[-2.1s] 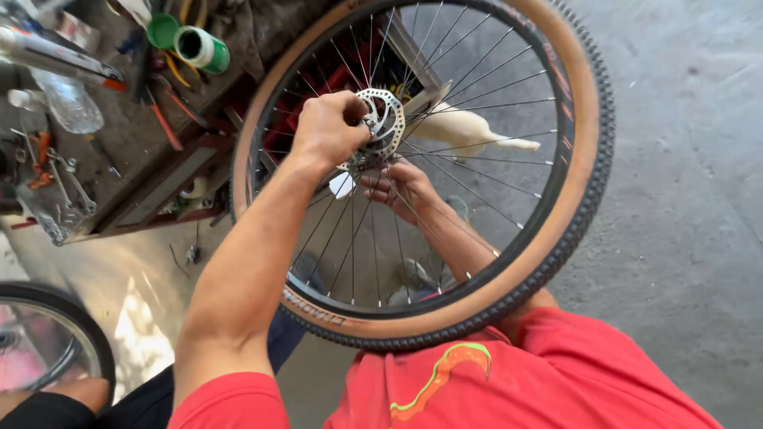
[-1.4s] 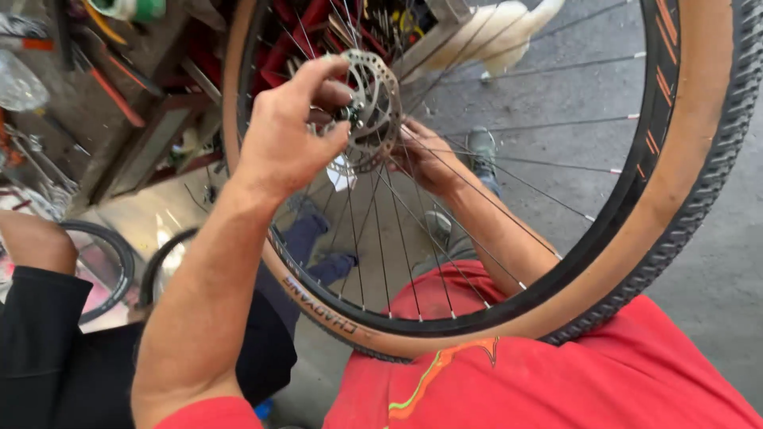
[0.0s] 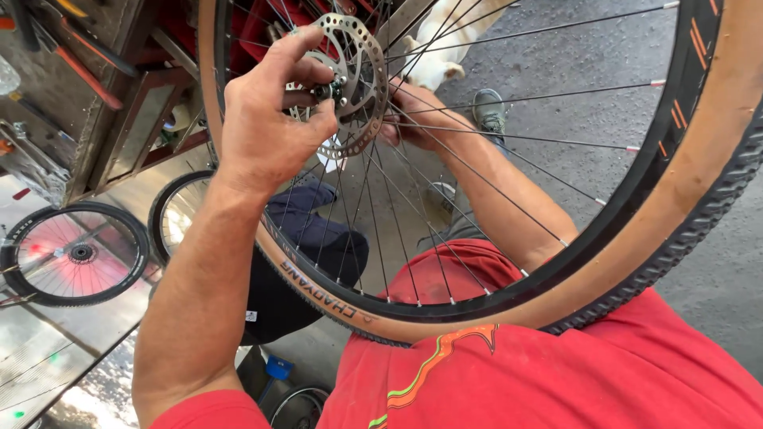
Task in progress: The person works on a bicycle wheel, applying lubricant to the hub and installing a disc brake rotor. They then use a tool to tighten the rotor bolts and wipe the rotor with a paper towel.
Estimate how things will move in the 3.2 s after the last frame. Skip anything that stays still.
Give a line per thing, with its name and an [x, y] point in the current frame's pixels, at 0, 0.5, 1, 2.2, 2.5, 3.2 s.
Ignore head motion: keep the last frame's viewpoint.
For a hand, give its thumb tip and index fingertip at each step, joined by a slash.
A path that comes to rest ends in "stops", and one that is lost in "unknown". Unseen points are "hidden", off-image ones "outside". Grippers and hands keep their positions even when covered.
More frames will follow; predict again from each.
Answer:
left hand: [320, 104]/[319, 31] [319, 104]/[321, 34] [321, 105]/[324, 37] [335, 99]/[341, 33] [336, 95]/[332, 25] [336, 99]/[337, 29]
right hand: [373, 79]/[379, 105] [384, 87]/[370, 108] [369, 84]/[390, 108] [386, 84]/[379, 93] [387, 74]/[393, 109] [381, 73]/[366, 95]

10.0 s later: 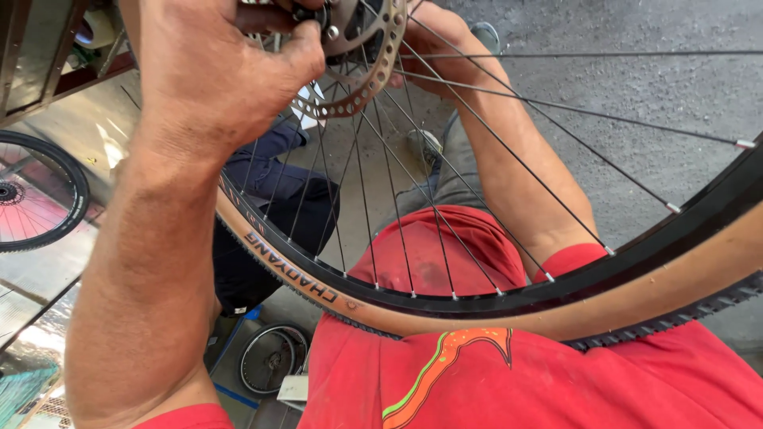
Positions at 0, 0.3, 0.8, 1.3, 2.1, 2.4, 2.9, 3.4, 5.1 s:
tan-wall bicycle wheel with disc rotor: [364, 33] [362, 32] [367, 37] [365, 37] outside outside outside [378, 198] hidden
left hand: [305, 27]/[300, 10] [301, 27]/outside [305, 28]/outside unknown
right hand: [390, 13]/[377, 52] [383, 21]/[392, 52] [391, 33]/[385, 41] [383, 7]/[401, 48] outside/[419, 11] outside/[435, 20] outside unknown

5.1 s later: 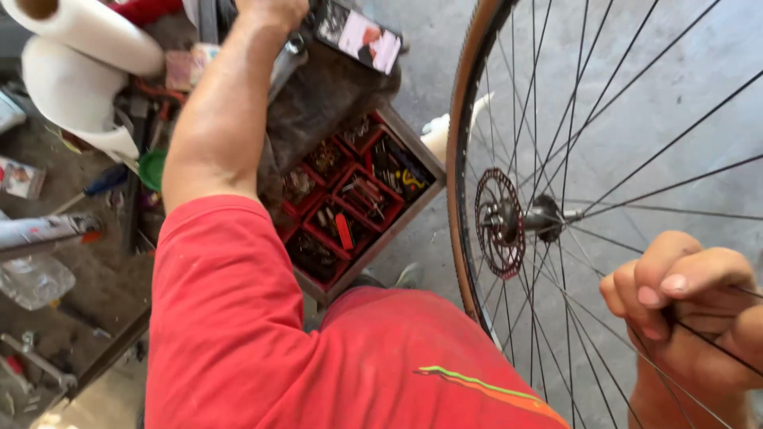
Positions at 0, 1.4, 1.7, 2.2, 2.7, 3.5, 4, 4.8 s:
tan-wall bicycle wheel with disc rotor: [534, 219] [543, 278] [554, 376] [502, 284] [501, 266] [500, 252] [506, 270] [506, 267]
small axle nut: hidden hidden hidden [455, 314] [463, 308] [466, 321] [467, 314] [480, 321]
right hand: [756, 301]/[675, 292] [734, 373]/[725, 366] outside/[709, 402] [621, 237]/[606, 231] [534, 242]/[525, 224] [527, 231]/[541, 253] [529, 212]/[547, 243] [529, 214]/[537, 230]

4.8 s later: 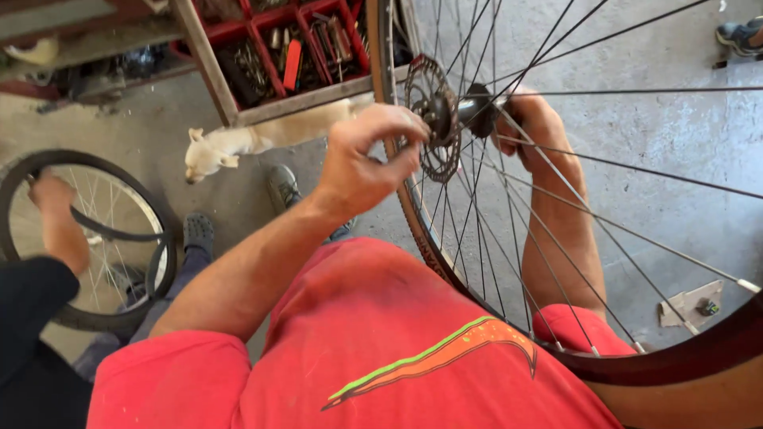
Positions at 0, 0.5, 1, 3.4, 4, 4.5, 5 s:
tan-wall bicycle wheel with disc rotor: [467, 112] [462, 111] [463, 112] [521, 207] [442, 152] [444, 122] [444, 122]
left hand: [414, 137]/[420, 131] [404, 137]/[405, 119] [416, 131]/[416, 116] outside outside unknown
right hand: [508, 92]/[507, 118] [502, 99]/[503, 120] [509, 81]/[501, 116] [573, 259]/[622, 206] [429, 168]/[454, 155] outside outside

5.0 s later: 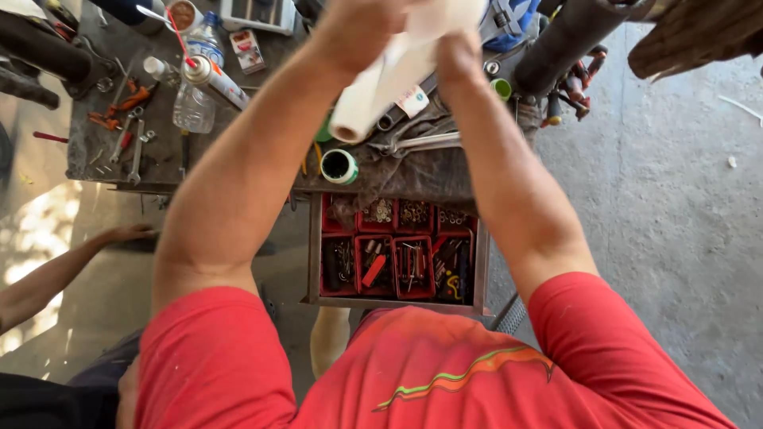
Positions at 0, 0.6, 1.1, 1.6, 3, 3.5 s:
white paper towel sheet: [435, 24] [415, 88] [508, 81] [697, 403] outside outside
left hand: outside [371, 47]/[384, 58] [502, 111]/[507, 105] [651, 399]/[705, 364] outside [549, 402]/[638, 403]
right hand: [450, 44]/[439, 24] [491, 100]/[494, 109] [530, 132]/[565, 81] [693, 260]/[739, 249] outside/[639, 388] [563, 426]/[531, 401]

